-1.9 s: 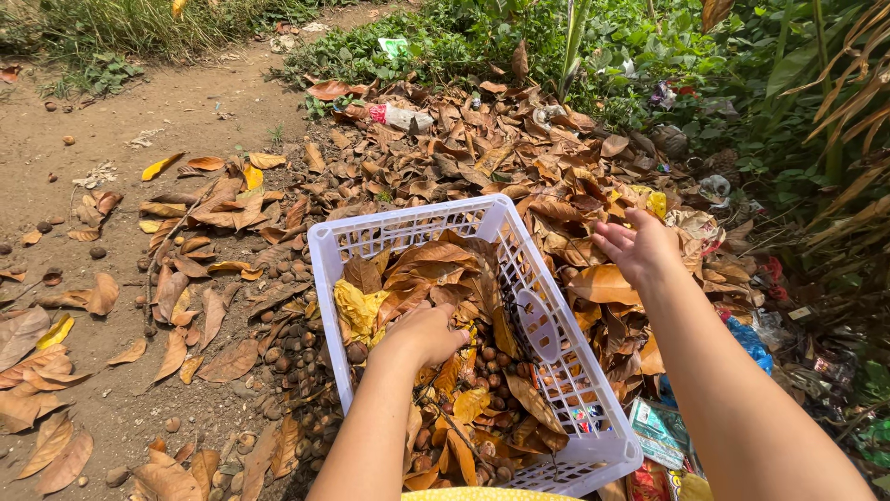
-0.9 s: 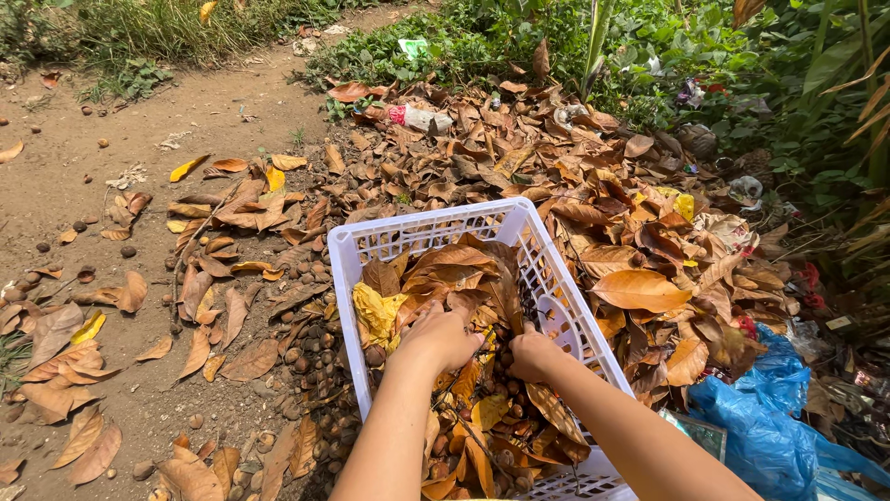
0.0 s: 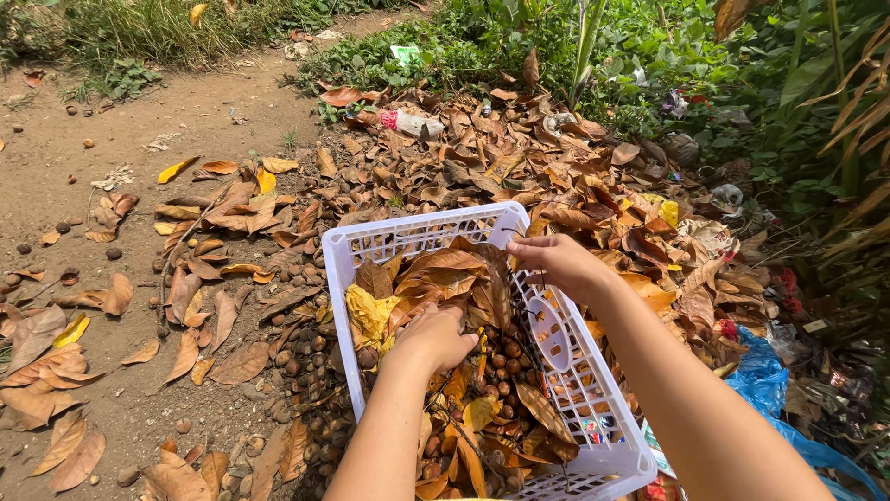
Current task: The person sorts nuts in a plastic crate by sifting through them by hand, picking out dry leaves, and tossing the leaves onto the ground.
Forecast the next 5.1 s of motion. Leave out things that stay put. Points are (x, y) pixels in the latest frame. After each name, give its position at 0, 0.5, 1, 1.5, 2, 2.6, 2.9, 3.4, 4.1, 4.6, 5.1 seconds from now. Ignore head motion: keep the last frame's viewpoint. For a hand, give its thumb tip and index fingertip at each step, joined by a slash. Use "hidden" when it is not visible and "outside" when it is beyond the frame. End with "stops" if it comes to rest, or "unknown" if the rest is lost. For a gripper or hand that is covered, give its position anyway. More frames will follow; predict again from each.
right hand: (510, 249)/(510, 254) (623, 230)/(626, 222) (494, 309)/(491, 311) (510, 360)/(486, 349) (508, 374)/(481, 359) (509, 258)/(512, 246) (617, 221)/(609, 224) (649, 210)/(620, 223) (484, 329)/(479, 327) (514, 373)/(490, 367) (504, 373)/(486, 366)

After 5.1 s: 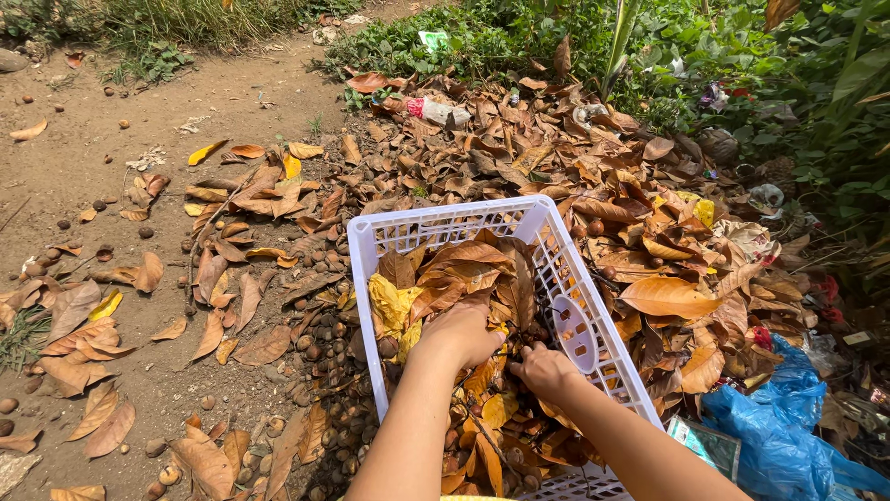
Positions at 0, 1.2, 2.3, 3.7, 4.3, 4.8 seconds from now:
left hand: (501, 337)/(479, 306) (497, 319)/(480, 288) (474, 302)/(458, 279) (480, 298)/(459, 274) (479, 301)/(461, 279) (482, 302)/(465, 280)
right hand: (527, 367)/(509, 360) (654, 243)/(649, 251) (494, 334)/(477, 318) (652, 210)/(663, 209) (487, 292)/(485, 279) (476, 329)/(490, 313)

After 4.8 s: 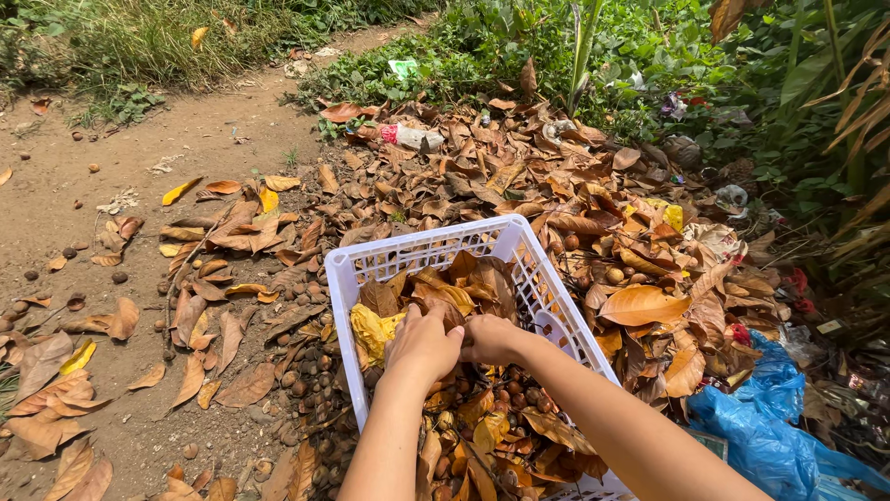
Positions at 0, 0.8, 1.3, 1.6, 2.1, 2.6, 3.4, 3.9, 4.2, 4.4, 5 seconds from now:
large tan dry leaf: (444, 295) (563, 214) (563, 230) (564, 245) stops
left hand: (459, 330)/(442, 308) (465, 325)/(442, 300) (464, 323)/(440, 296) (456, 324)/(435, 298) (444, 319)/(427, 296) (450, 320)/(429, 296) (449, 319)/(429, 295) (439, 309)/(423, 292) stops
right hand: (458, 356)/(472, 338) (588, 226)/(582, 230) (602, 209)/(605, 198) (527, 238)/(529, 228) (440, 390)/(438, 362) (453, 335)/(464, 306) (559, 216)/(565, 205) (455, 356)/(458, 345) (445, 389)/(448, 369) (440, 387)/(448, 368) (527, 231)/(520, 246)

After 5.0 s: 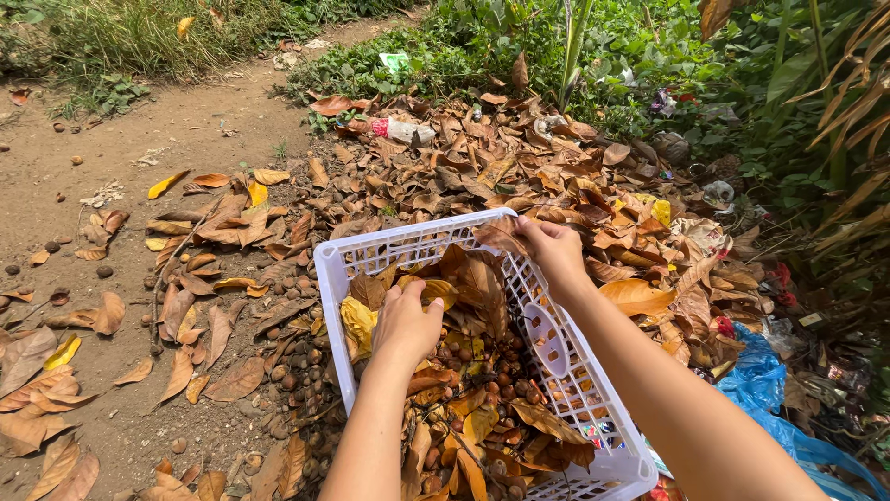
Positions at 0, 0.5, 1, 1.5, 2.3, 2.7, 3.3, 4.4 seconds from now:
pale brown dry leaf: (502, 237) (657, 250) stops
right hand: (517, 223)/(511, 238) (544, 227)/(554, 211) (479, 312)/(489, 304) (443, 332)/(448, 317) (566, 206)/(566, 204) (475, 306)/(483, 298) (487, 237)/(484, 260) (445, 323)/(442, 316)

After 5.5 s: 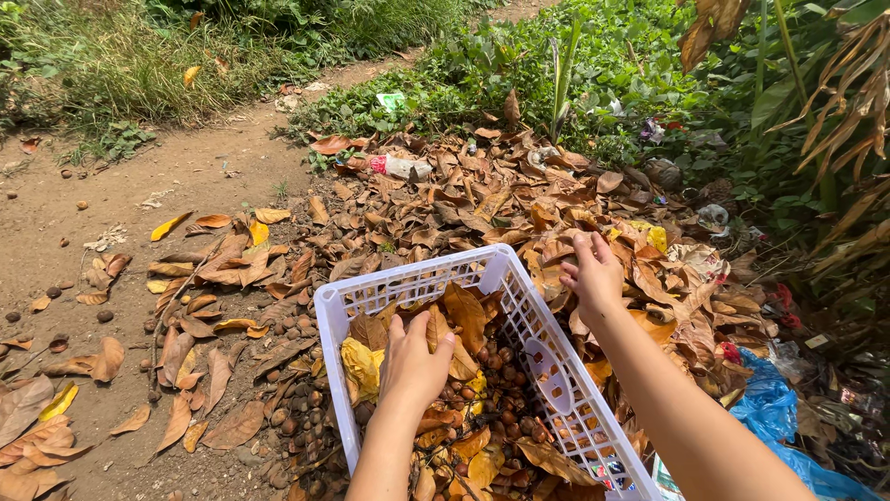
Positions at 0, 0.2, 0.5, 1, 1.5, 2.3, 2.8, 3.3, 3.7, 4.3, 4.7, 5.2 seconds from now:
yellow-brown dry leaf: hidden hidden hidden (459, 317) (520, 252) (560, 240) (560, 240) hidden hidden hidden hidden hidden
orange-brown dry leaf: (466, 315) (466, 315) (466, 315) (466, 315) (466, 315) (466, 315) (470, 298) (571, 237) (556, 242) (556, 242) hidden hidden
golden yellow dry leaf: hidden hidden hidden hidden hidden hidden hidden hidden hidden (435, 311) (514, 243) (536, 257)
left hand: (449, 335)/(423, 311) (447, 336)/(420, 312) (444, 334)/(418, 312) (445, 335)/(419, 312) (449, 335)/(424, 313) (449, 336)/(425, 316) (451, 335)/(426, 315) (449, 335)/(426, 314) (426, 319)/(398, 301) (422, 314)/(396, 299) (421, 308)/(399, 298) (381, 297)/(367, 292)
right hand: (573, 237)/(577, 238) (560, 240)/(566, 236) (456, 357)/(462, 353) (454, 327)/(468, 316) (552, 248)/(554, 245) (468, 333)/(474, 314) (459, 312)/(473, 310) (598, 223)/(592, 235) (475, 285)/(480, 280) (440, 313)/(453, 317) (546, 226)/(538, 248) (510, 251)/(518, 248)

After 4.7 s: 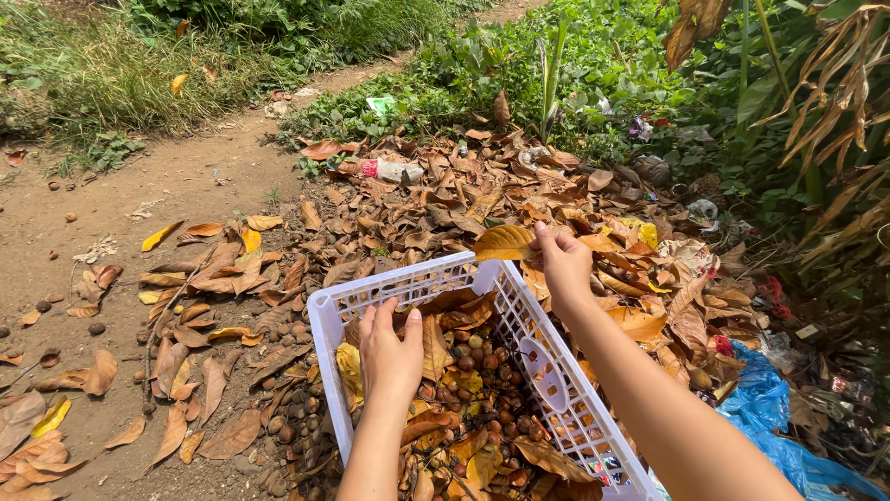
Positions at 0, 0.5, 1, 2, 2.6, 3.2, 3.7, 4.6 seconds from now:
crumpled yellow plastic bag: (348, 372) hidden hidden (610, 328) (793, 400) (810, 435) stops
golden yellow dry leaf: (505, 244) (526, 257) (548, 271) stops
left hand: (414, 311)/(391, 301) (373, 301)/(359, 296) (366, 303)/(350, 296) (451, 340)/(432, 311) (519, 357)/(499, 325) (422, 384)/(397, 358) (393, 391)/(371, 367) (420, 377)/(398, 351)
right hand: (536, 226)/(529, 248) (501, 251)/(509, 248) (385, 479)/(384, 443) (695, 277)/(667, 291) outside (667, 331)/(671, 328) (454, 420)/(462, 404) (455, 470)/(425, 452)

